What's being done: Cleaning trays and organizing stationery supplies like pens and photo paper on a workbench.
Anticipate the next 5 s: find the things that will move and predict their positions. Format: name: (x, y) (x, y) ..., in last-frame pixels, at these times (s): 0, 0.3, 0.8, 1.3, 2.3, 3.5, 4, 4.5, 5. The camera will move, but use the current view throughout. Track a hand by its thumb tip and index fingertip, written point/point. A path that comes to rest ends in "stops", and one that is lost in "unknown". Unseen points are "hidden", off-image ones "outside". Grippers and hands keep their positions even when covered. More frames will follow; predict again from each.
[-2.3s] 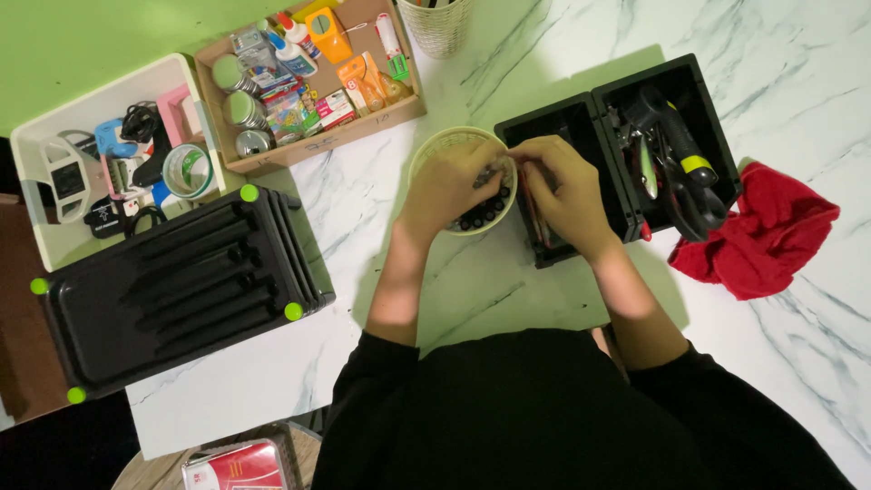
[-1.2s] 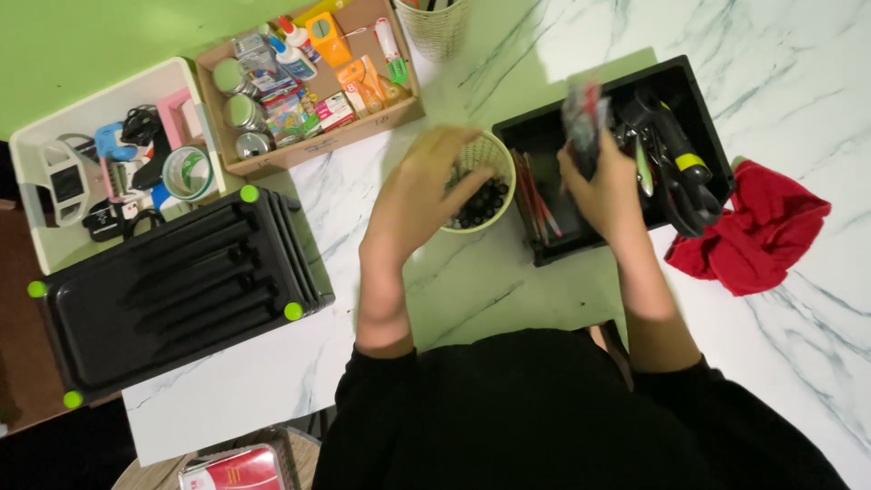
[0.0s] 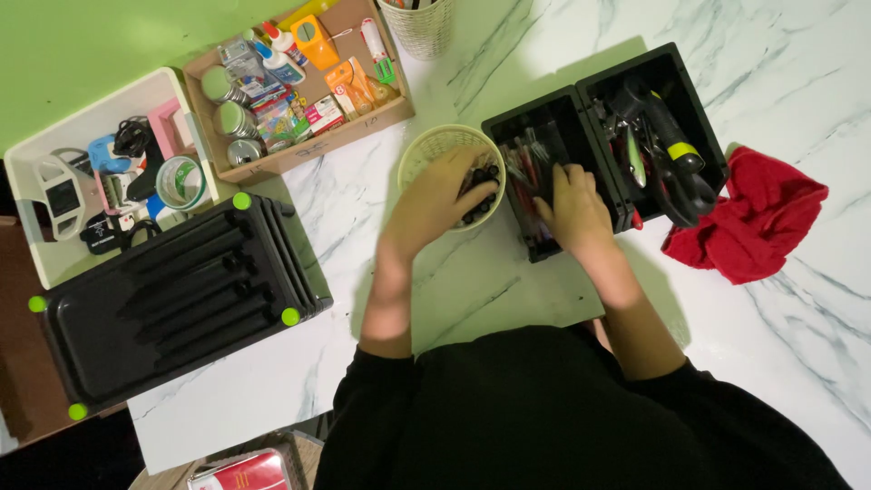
bunch of translucent white pens: hidden hidden hidden hidden hidden (431, 184) (433, 188) (418, 167) (439, 137)
left hand: (494, 192)/(488, 152) (498, 163)/(487, 157) (452, 143)/(444, 133) (436, 151)/(427, 139) (460, 182)/(444, 142) (395, 158)/(400, 138) (398, 161)/(403, 141) (427, 176)/(385, 120) (458, 150)/(439, 99)
right hand: (537, 201)/(558, 164) (542, 201)/(558, 165) (532, 198)/(540, 167) (532, 171)/(533, 138) (530, 172)/(542, 144) (449, 187)/(401, 155) (445, 193)/(413, 183) (428, 174)/(402, 159) (448, 170)/(419, 100)

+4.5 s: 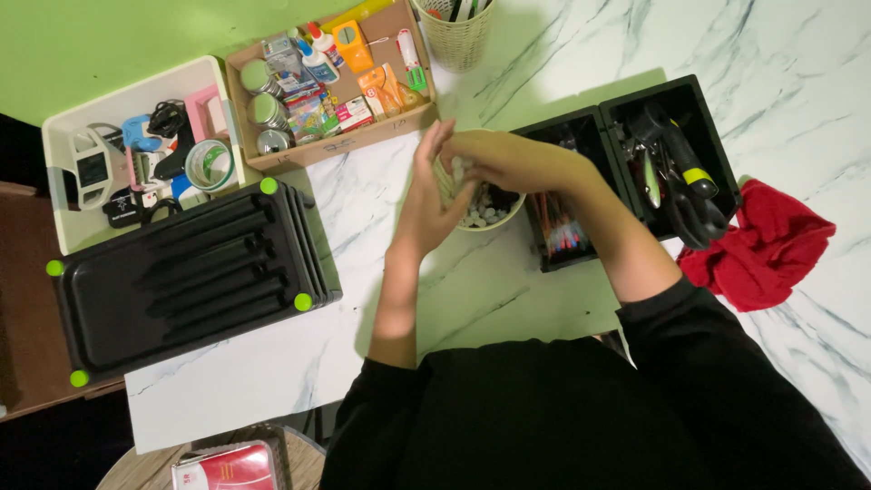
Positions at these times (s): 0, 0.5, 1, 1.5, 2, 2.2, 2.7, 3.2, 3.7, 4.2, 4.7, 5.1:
bunch of translucent white pens: (460, 171) (489, 144) (516, 161) (579, 178) (584, 180) (583, 181) (588, 181) (598, 193) stops
left hand: (466, 182)/(433, 122) (498, 159)/(488, 108) (561, 166)/(553, 149) (517, 179)/(522, 160) (488, 188)/(494, 173) (486, 191)/(492, 171) (491, 200)/(477, 184) (513, 242)/(493, 197) (510, 234)/(503, 198) (464, 230)/(508, 202) (488, 237)/(516, 191) (482, 235)/(505, 199)
right hand: (467, 180)/(443, 162) (496, 176)/(478, 106) (536, 194)/(562, 114) (585, 222)/(614, 180) (550, 223)/(553, 183) (558, 223)/(562, 181) (559, 232)/(563, 182) (529, 242)/(531, 196) (519, 237)/(522, 190) stops

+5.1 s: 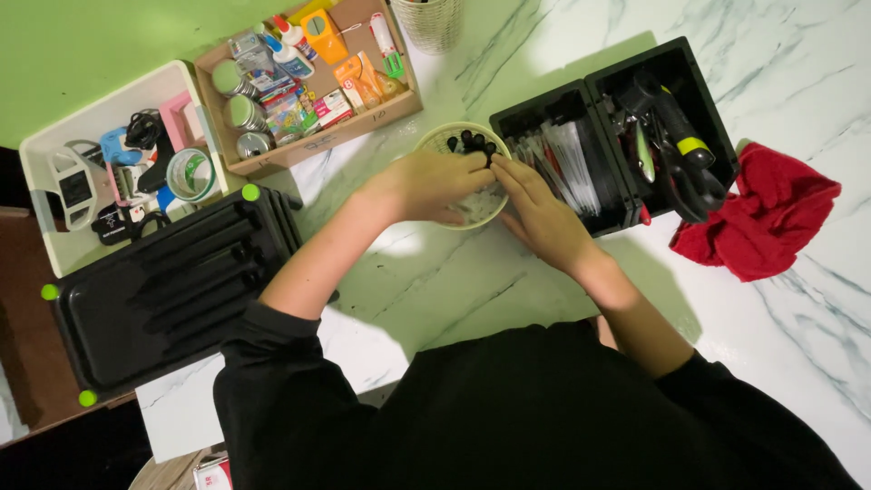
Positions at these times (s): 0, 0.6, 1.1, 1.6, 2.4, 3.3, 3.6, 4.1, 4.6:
bunch of translucent white pens: (478, 204) (468, 211) (466, 211) (464, 210) (464, 195) (554, 136) (538, 157) stops
left hand: (459, 221)/(478, 182) (452, 225)/(485, 206) (451, 230)/(489, 210) (461, 231)/(477, 220) (464, 216)/(492, 186) (462, 193)/(458, 168) (445, 194)/(440, 178) (447, 225)/(436, 193) (445, 242)/(442, 152)
right hand: (502, 219)/(495, 164) (501, 218)/(490, 167) (503, 217)/(489, 167) (503, 216)/(489, 170) (447, 230)/(454, 154) (547, 158)/(562, 132) (544, 191)/(558, 129) (531, 157)/(558, 110) (527, 167)/(537, 118)

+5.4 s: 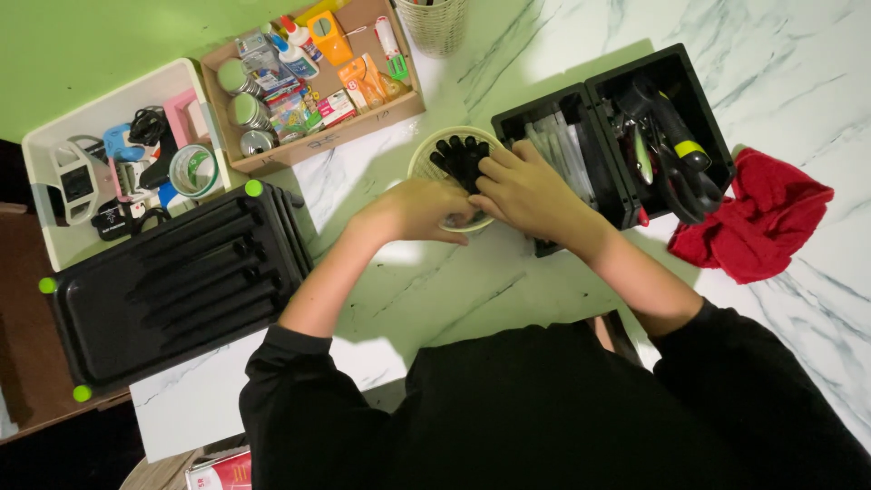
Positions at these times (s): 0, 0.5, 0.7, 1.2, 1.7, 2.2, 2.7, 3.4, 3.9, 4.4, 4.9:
cream mesh pen cup: (459, 178) (459, 178) (459, 178) (459, 178) (459, 178) (459, 178) (459, 178) (459, 178) (459, 178) (473, 172) (480, 173)
small bunch of clear and red pens: (470, 218) (476, 214) (478, 212) (472, 220) (473, 222) (464, 222) (479, 191) (553, 148) (547, 146) (552, 158) (552, 158)
left hand: (462, 246)/(450, 224) (481, 225)/(463, 215) (472, 209)/(463, 203) (461, 253)/(476, 201) (476, 250)/(482, 216) (485, 233)/(465, 221) (507, 178)/(496, 170) (515, 189)/(513, 145) (492, 200)/(492, 179) (507, 222)/(481, 178) (506, 221)/(472, 181)
right hand: (475, 204)/(492, 196) (474, 198)/(495, 199) (481, 193)/(503, 198) (495, 201)/(490, 191) (511, 188)/(489, 167) (504, 189)/(486, 178) (480, 223)/(489, 212) (537, 185)/(560, 136) (529, 188)/(540, 143) (536, 188)/(563, 138) (598, 191)/(591, 161)

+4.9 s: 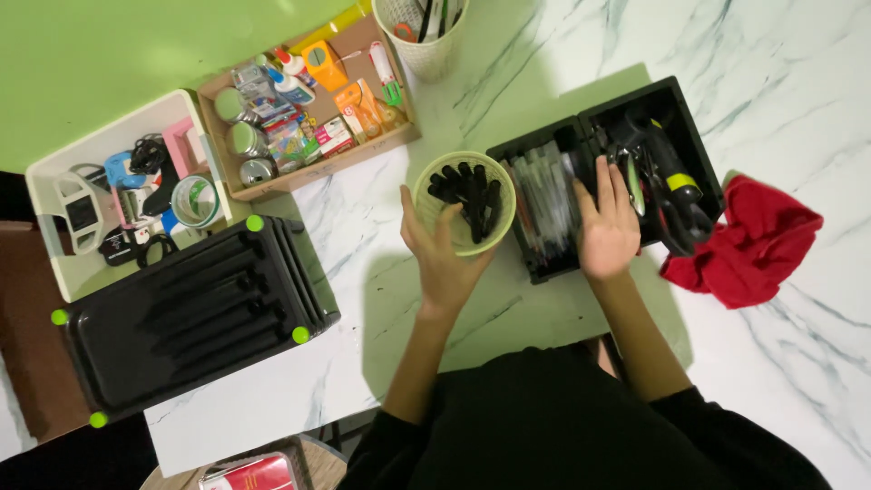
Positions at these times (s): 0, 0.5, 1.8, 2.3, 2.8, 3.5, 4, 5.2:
cream mesh pen cup: (464, 203) (461, 142) (441, 114) stops
black plastic pen tray: (555, 199) (558, 141) (540, 117) stops
black plastic tray of tools: (652, 161) (657, 99) hidden hidden hidden hidden hidden (620, 113)
plastic basket of photo paper: (256, 472) (256, 472) (256, 472) (256, 472) outside outside outside (461, 338)
stack of red photo paper packs: (253, 476) (253, 476) (253, 476) (253, 476) (253, 476) (292, 488) outside (498, 308)
left hand: (496, 243)/(460, 205) (495, 182)/(468, 162) (320, 428)/(303, 414) outside outside outside outside (401, 405)/(385, 376)
right hand: (588, 208)/(579, 179) (592, 154)/(579, 132) (321, 416)/(307, 415) outside (281, 485)/(262, 478) (324, 460)/(309, 452) (302, 484)/(283, 474) (563, 347)/(563, 319)

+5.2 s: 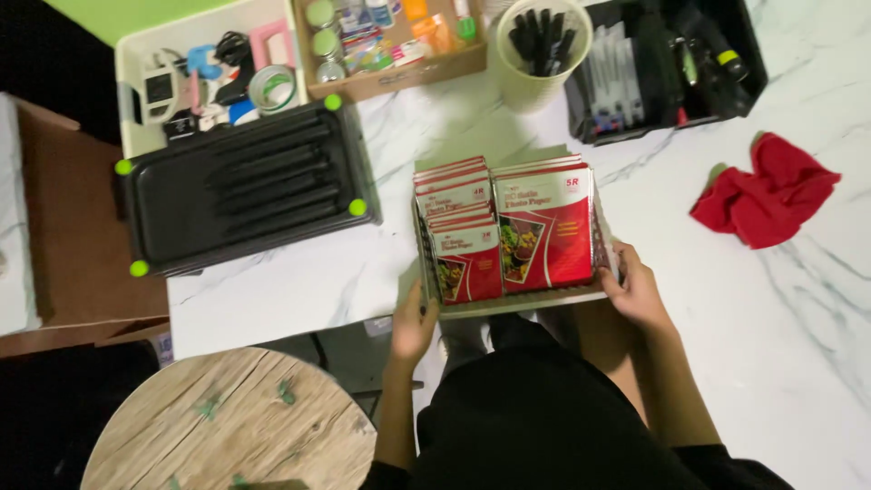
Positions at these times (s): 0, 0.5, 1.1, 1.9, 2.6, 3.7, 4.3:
plastic basket of photo paper: (512, 237) (526, 195) (506, 152) stops
stack of red photo paper packs: (544, 229) (561, 186) (544, 174) (525, 159) (568, 156) (808, 404) (833, 423)
left hand: (435, 300)/(423, 273) (440, 237)/(425, 212) (512, 162)/(511, 114) (514, 156)/(519, 114) (521, 179)/(542, 139) (761, 362)/(804, 338) (783, 396)/(799, 378)
right hand: (604, 271)/(609, 245) (613, 215)/(626, 193) (529, 176)/(528, 102) (529, 172)/(535, 117) (567, 177)/(605, 134) (780, 410)/(843, 447) (799, 451)/(840, 468)

